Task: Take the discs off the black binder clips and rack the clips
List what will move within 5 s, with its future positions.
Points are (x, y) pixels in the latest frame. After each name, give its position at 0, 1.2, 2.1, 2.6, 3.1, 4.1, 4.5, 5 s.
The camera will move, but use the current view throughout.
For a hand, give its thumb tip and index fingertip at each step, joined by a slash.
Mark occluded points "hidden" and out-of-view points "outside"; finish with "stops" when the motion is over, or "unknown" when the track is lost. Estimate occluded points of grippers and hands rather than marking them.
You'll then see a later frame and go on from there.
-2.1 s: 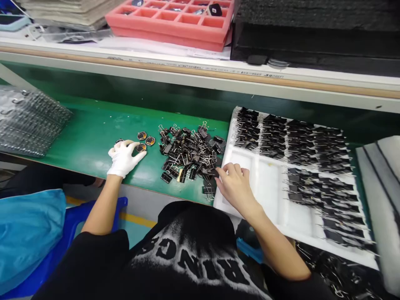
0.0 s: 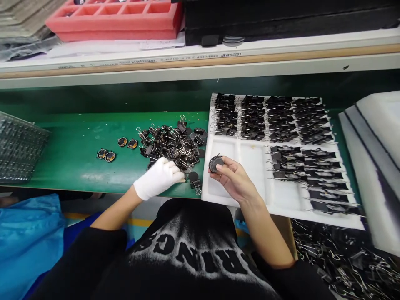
round black part with orange ribbon: (216, 165) (215, 178) (223, 162) (223, 177) (201, 184) (222, 179) (221, 168) (227, 177)
dark grey disc: (216, 163) (215, 176) (223, 161) (223, 175) (201, 184) (222, 178) (222, 166) (227, 175)
black binder clip: hidden (200, 169) (214, 165) (221, 184) (203, 191) (223, 188) (227, 169) (234, 178)
black binder clip: hidden hidden (194, 178) (195, 179) (200, 171) (198, 172) (199, 166) (210, 179)
left hand: (184, 177)/(180, 176) (193, 176)/(177, 179) (201, 188)/(195, 178) (191, 177)/(190, 176) (189, 172)/(190, 173) (191, 177)/(177, 180) (191, 175)/(175, 178) (203, 186)/(182, 187)
right hand: (215, 165)/(215, 162) (213, 180)/(212, 172) (221, 162)/(223, 158) (224, 173)/(220, 168) (199, 185)/(195, 180) (218, 179)/(212, 175) (213, 174)/(212, 170) (218, 183)/(215, 179)

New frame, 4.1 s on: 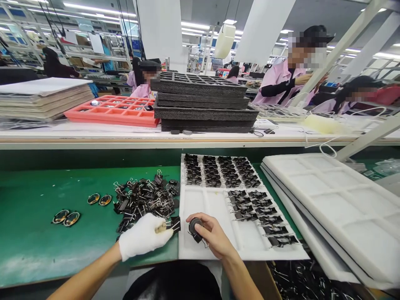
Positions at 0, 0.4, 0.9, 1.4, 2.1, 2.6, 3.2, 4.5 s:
round black part with orange ribbon: (196, 227) (194, 215) (199, 223) hidden hidden hidden hidden hidden
dark grey disc: (196, 225) (194, 213) (199, 221) (205, 219) hidden hidden hidden hidden
black binder clip: (198, 237) (198, 216) (205, 224) hidden hidden (255, 225) (249, 224) hidden
black binder clip: (175, 223) (175, 216) (185, 227) (198, 221) (232, 223) (250, 224) (244, 224) hidden
left hand: (169, 231)/(154, 236) (168, 227)/(153, 233) (179, 236)/(160, 240) (199, 214)/(188, 240) (245, 232)/(235, 224) (250, 226)/(239, 221) (235, 226)/(235, 230) (105, 215)/(87, 201)
right hand: (192, 227)/(188, 224) (188, 222)/(187, 219) (192, 230)/(190, 227) (209, 225)/(201, 224) (263, 240)/(271, 236) (260, 238)/(261, 230) (259, 234)/(258, 224) (171, 236)/(171, 231)

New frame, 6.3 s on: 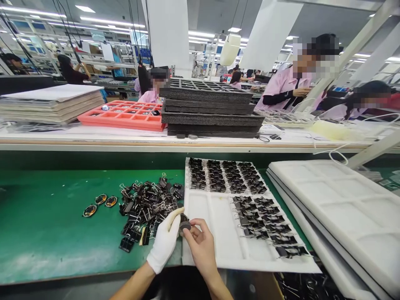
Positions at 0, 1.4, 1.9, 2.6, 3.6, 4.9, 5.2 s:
round black part with orange ribbon: (184, 223) (189, 228) (186, 233) (188, 231) (188, 233) (204, 219) (203, 220)
dark grey disc: (184, 227) (190, 227) (186, 232) (188, 232) (189, 233) (205, 219) (203, 221)
black binder clip: hidden hidden (175, 215) (181, 225) (177, 216) (186, 228) (185, 227)
left hand: (179, 216)/(183, 210) (165, 220)/(165, 211) (167, 217)/(170, 210) (176, 227)/(181, 220) (175, 216)/(174, 213) (182, 237)/(175, 243) (178, 234)/(172, 243)
right hand: (185, 228)/(189, 224) (190, 227)/(186, 230) (186, 234)/(180, 231) (189, 231)/(183, 222) (189, 233)/(183, 227) (204, 221)/(201, 222) (203, 221)/(200, 224)

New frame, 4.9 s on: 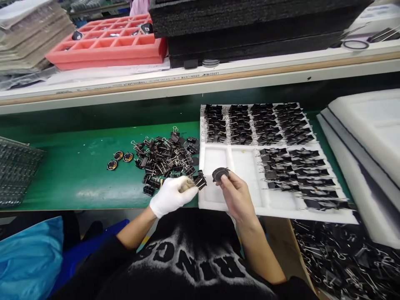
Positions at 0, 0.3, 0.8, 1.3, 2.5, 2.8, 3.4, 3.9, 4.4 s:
round black part with orange ribbon: (221, 175) (218, 176) (197, 190) (146, 140) (130, 138) (132, 140) (130, 139) (117, 136) (121, 141)
dark grey disc: (221, 173) (218, 175) (197, 189) (146, 139) (130, 138) (132, 140) (130, 139) (117, 136) (121, 141)
black binder clip: (200, 181) (198, 180) (186, 179) (127, 141) (128, 144) (129, 144) (126, 142) (111, 140) (118, 144)
left hand: (195, 188)/(189, 192) (191, 186)/(186, 193) (173, 170)/(181, 171) (118, 132)/(114, 140) (113, 127)/(115, 131) (114, 127)/(115, 132) (105, 124)/(114, 129) (102, 134)/(109, 145) (104, 138)/(118, 149)
right hand: (220, 175)/(216, 176) (219, 176)/(215, 178) (198, 189)/(192, 186) (144, 139)/(144, 140) (130, 139)/(129, 136) (130, 140)/(129, 136) (127, 138)/(126, 134) (133, 145)/(133, 144) (124, 129)/(135, 131)

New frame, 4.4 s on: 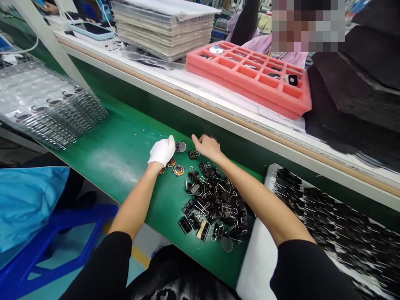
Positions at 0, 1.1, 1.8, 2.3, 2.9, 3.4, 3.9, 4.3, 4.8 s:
dark grey disc: (182, 147) (190, 155) (203, 158) (308, 271) hidden hidden hidden hidden hidden
black binder clip: (177, 148) (187, 156) (196, 157) (293, 257) outside outside outside outside hidden
black binder clip: (194, 154) (193, 153) (215, 161) outside outside outside outside outside hidden
left hand: (171, 137)/(173, 151) (183, 143)/(179, 159) (192, 145)/(190, 157) (302, 263)/(293, 249) outside outside outside (243, 266)/(261, 263) (166, 166)/(163, 151)
right hand: (191, 138)/(197, 144) (199, 134)/(196, 137) (211, 158)/(208, 153) outside/(343, 297) outside outside outside outside (266, 280)/(264, 263)

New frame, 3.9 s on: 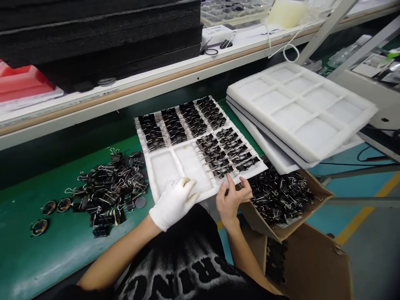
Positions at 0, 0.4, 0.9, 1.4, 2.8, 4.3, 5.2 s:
round black part with orange ribbon: (40, 227) (40, 227) hidden hidden (61, 201) (136, 190) (148, 188)
dark grey disc: (140, 202) (140, 202) (140, 202) (141, 206) (137, 197) (146, 185) (150, 186)
left hand: (196, 193)/(196, 184) (136, 216)/(138, 202) (44, 225)/(27, 219) (80, 204)/(75, 197) (75, 198)/(65, 190) (142, 191)/(140, 178) (143, 186)/(145, 184)
right hand: (223, 183)/(226, 175) (230, 183)/(232, 177) (169, 198)/(166, 190) (143, 210)/(142, 203) (134, 205)/(134, 191) (147, 186)/(145, 181) (149, 186)/(150, 171)

